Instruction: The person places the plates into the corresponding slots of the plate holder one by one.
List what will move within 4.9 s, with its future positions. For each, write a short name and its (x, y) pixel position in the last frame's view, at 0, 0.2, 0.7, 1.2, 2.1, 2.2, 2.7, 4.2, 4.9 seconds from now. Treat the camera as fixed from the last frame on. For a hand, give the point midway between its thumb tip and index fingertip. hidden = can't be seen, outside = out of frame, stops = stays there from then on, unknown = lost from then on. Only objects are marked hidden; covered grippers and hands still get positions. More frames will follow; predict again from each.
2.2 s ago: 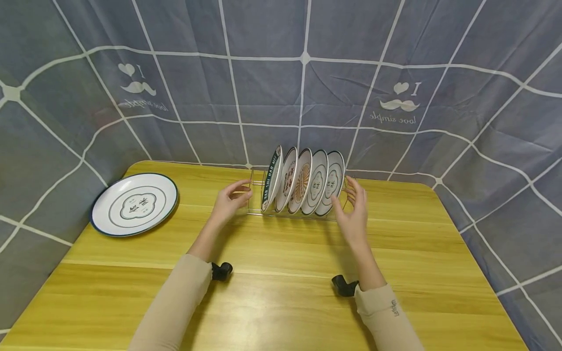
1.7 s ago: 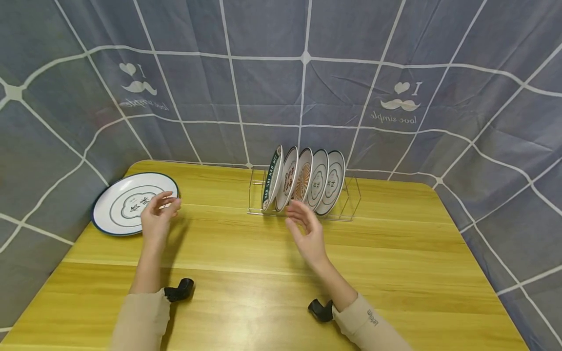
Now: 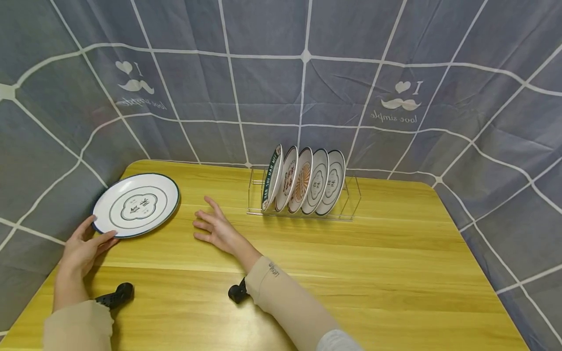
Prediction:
large white plate with blue rim: (137, 206) (146, 210) (168, 215) (185, 195) (235, 176) (250, 173) (340, 152) (357, 175) (349, 180)
left hand: (101, 223) (110, 224) (131, 225) (151, 210) (198, 195) (207, 192) (226, 188) (251, 186) (251, 186)
right hand: (199, 205) (199, 206) (197, 213) (207, 199) (261, 179) (278, 176) (371, 163) (362, 187) (348, 191)

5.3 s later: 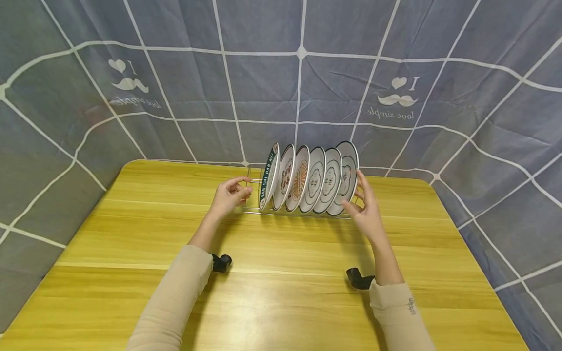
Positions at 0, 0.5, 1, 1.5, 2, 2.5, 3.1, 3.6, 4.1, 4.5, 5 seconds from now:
large white plate with blue rim: (347, 177) (347, 175) (338, 162) (338, 161) (338, 161) (338, 161) (333, 157) (313, 145) (301, 138) (299, 135) (299, 131)
left hand: (249, 185) (248, 189) (258, 220) (255, 216) (244, 195) (249, 199) (252, 209) (268, 228) (280, 231) (286, 228) (283, 224)
right hand: (347, 187) (344, 189) (350, 178) (357, 176) (311, 206) (261, 218) (266, 225) (293, 240) (308, 235) (314, 230) (311, 226)

